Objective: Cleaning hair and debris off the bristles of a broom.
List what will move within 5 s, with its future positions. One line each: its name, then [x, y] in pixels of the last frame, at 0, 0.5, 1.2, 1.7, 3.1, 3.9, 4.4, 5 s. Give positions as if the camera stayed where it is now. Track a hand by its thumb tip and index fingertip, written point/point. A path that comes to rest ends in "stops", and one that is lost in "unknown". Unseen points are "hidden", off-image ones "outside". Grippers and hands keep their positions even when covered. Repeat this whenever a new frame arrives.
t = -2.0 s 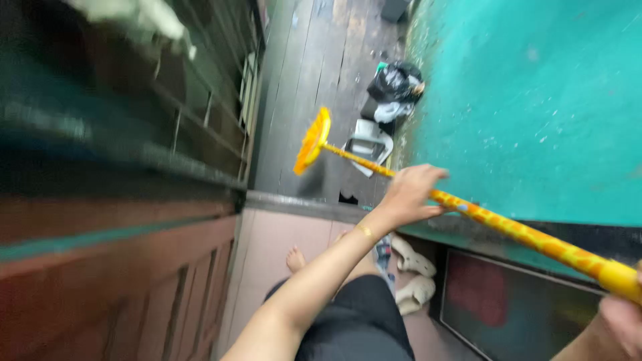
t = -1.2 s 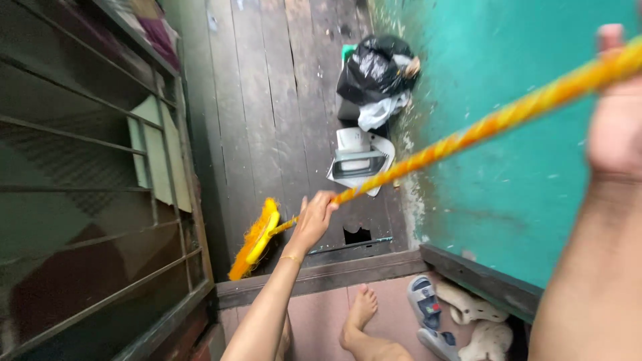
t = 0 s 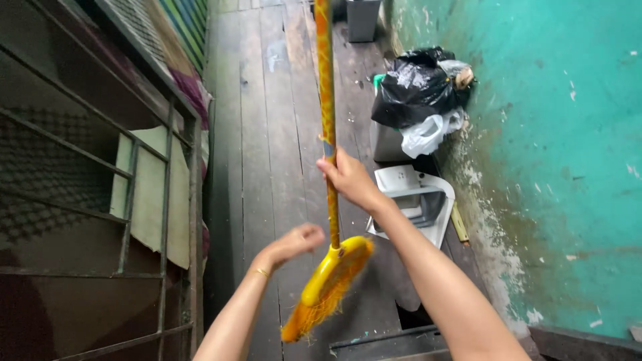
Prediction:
yellow broom with orange bristles: [329, 283] [352, 279] [350, 259] [327, 257] [344, 236] [330, 238] [305, 239] [339, 246]
clump of hair and lint: hidden hidden [285, 334] [291, 308] [352, 240] [328, 259] [328, 251] [350, 247]
left hand: [323, 238]/[323, 234] [355, 262]/[348, 251] [334, 237]/[336, 237] [335, 237]/[337, 227] [333, 200]/[344, 202] [313, 167]/[319, 201] [279, 166]/[294, 196] [356, 185]/[354, 211]
right hand: [321, 163]/[327, 162] [350, 182]/[356, 159] [384, 236]/[391, 217] [336, 294]/[333, 277] [350, 245]/[354, 242] [337, 261]/[346, 262] [323, 260]/[337, 251] [349, 236]/[357, 241]

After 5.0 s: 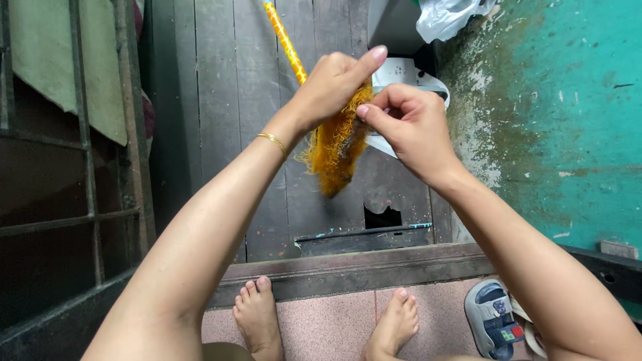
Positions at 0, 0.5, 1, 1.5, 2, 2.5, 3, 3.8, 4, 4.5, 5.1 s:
yellow broom with orange bristles: [339, 130] [332, 119] [331, 124] [333, 124] [335, 118] [310, 97] [321, 105] [308, 103] [328, 112] [331, 118] [336, 112]
clump of hair and lint: [358, 125] [339, 142] [336, 157] [343, 158] [331, 153] [321, 178] [315, 153] [312, 186] [324, 158] [334, 181] [329, 187]
left hand: [373, 49]/[360, 91] [351, 11]/[335, 65] [344, 25]/[327, 75] [340, 36]/[325, 86] [343, 9]/[331, 59] [301, 6]/[301, 11] outside/[302, 44] outside/[289, 34] [311, 6]/[311, 52] [316, 16]/[317, 67] outside/[319, 44]
right hand: [359, 111]/[366, 120] [344, 135]/[361, 140] [340, 164]/[361, 172] [325, 149]/[360, 152] [335, 144]/[357, 154] [323, 182]/[348, 194] [315, 159]/[351, 138] [321, 189]/[352, 177] [322, 167]/[363, 156] [328, 160]/[345, 166] [329, 191]/[354, 197]

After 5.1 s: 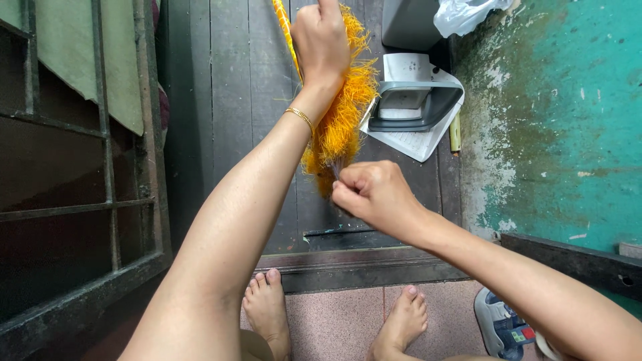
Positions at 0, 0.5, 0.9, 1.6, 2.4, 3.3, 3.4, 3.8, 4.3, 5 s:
yellow broom with orange bristles: [345, 105] [341, 98] [350, 100] [347, 123] [334, 105] [336, 110] [338, 111] [350, 114] [350, 122] [357, 123]
clump of hair and lint: [337, 180] [336, 160] [339, 173] [353, 170] [350, 134] [341, 178] [340, 177] [349, 153] [332, 188] [344, 198]
left hand: outside/[330, 34] outside/[317, 30] outside/[333, 43] [397, 52]/[371, 76] [349, 14]/[327, 47] [358, 27]/[336, 59] [360, 27]/[338, 59] [370, 30]/[351, 62] [379, 53]/[358, 76] [413, 54]/[386, 67]
right hand: [337, 185]/[361, 191] [330, 165]/[373, 160] [341, 142]/[358, 150] [352, 136]/[372, 153] [335, 165]/[368, 140] [344, 182]/[356, 177] [346, 184]/[358, 178] [321, 168]/[367, 157] [331, 163]/[346, 171] [346, 184]/[361, 191]

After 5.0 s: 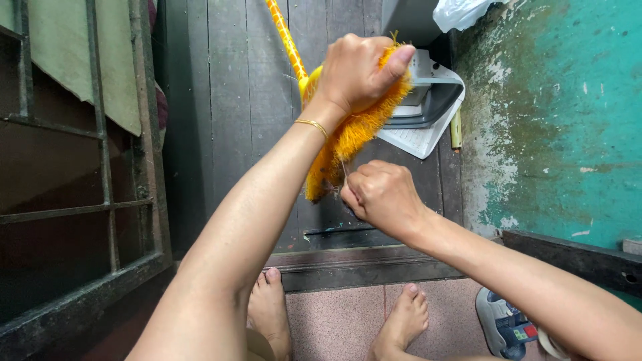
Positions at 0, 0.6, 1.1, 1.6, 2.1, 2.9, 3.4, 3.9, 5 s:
yellow broom with orange bristles: [357, 122] [343, 103] [341, 98] [346, 96] [348, 100] [341, 89] [340, 87] [307, 83] [315, 87]
clump of hair and lint: [346, 199] [338, 195] [342, 157] [333, 174] [346, 196] [340, 167] [341, 168] [337, 196] [325, 196]
left hand: [413, 52]/[386, 65] [371, 11]/[351, 42] [349, 5]/[331, 39] [354, 2]/[339, 33] outside/[355, 32] outside/[324, 30] outside/[320, 26] outside/[293, 11] outside/[291, 28]
right hand: [347, 185]/[363, 192] [338, 196]/[357, 198] [324, 174]/[363, 162] [336, 152]/[351, 160] [345, 181]/[362, 185] [326, 153]/[358, 150] [336, 145]/[349, 150] [338, 183]/[358, 185] [331, 191]/[340, 185]

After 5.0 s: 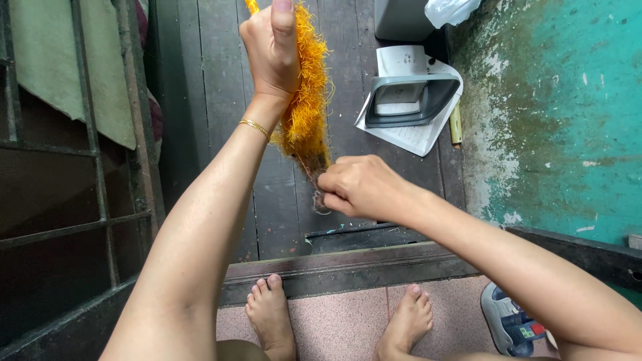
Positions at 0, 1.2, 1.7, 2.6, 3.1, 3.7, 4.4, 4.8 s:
yellow broom with orange bristles: [306, 92] [305, 93] [315, 88] [300, 83] [312, 79] [318, 82] [316, 77] [321, 82]
clump of hair and lint: [321, 201] [309, 228] [331, 180] [308, 224] [324, 180] [320, 189] [328, 184] [318, 190]
left hand: outside/[280, 35] [282, 5]/[280, 41] [288, 3]/[288, 39] outside/[256, 15] outside/[263, 14] outside/[279, 17] outside/[271, 13] outside/[287, 16]
right hand: [327, 195]/[335, 189] [314, 218]/[320, 211] [316, 168]/[351, 158] [314, 216]/[324, 212] [310, 156]/[344, 154] [324, 177]/[339, 177] [310, 162]/[349, 155] [319, 163]/[333, 169]

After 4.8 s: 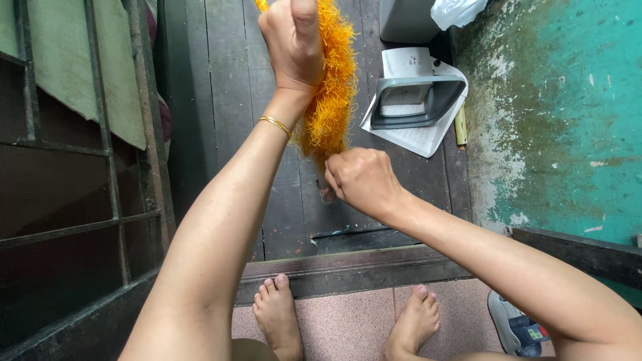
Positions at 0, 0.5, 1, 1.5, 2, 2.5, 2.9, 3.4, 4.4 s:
yellow broom with orange bristles: [331, 85] [305, 91] [317, 81] [313, 88] [312, 86] [320, 82] [315, 86] [312, 90] [319, 88]
clump of hair and lint: [326, 193] [334, 218] [334, 180] [333, 217] [338, 174] [337, 179] [329, 211] [331, 227] [334, 214]
left hand: outside/[298, 20] outside/[250, 17] outside/[265, 14] [263, 7]/[266, 18] outside/[258, 15] outside/[264, 13] [264, 2]/[270, 14] outside/[263, 14] [272, 2]/[275, 19]
right hand: [328, 165]/[341, 172] [331, 195]/[347, 196] [333, 161]/[348, 156] [330, 200]/[344, 198] [326, 189]/[352, 174] [342, 155]/[353, 156] [332, 187]/[346, 189] [333, 209]/[352, 209] [328, 182]/[340, 183]

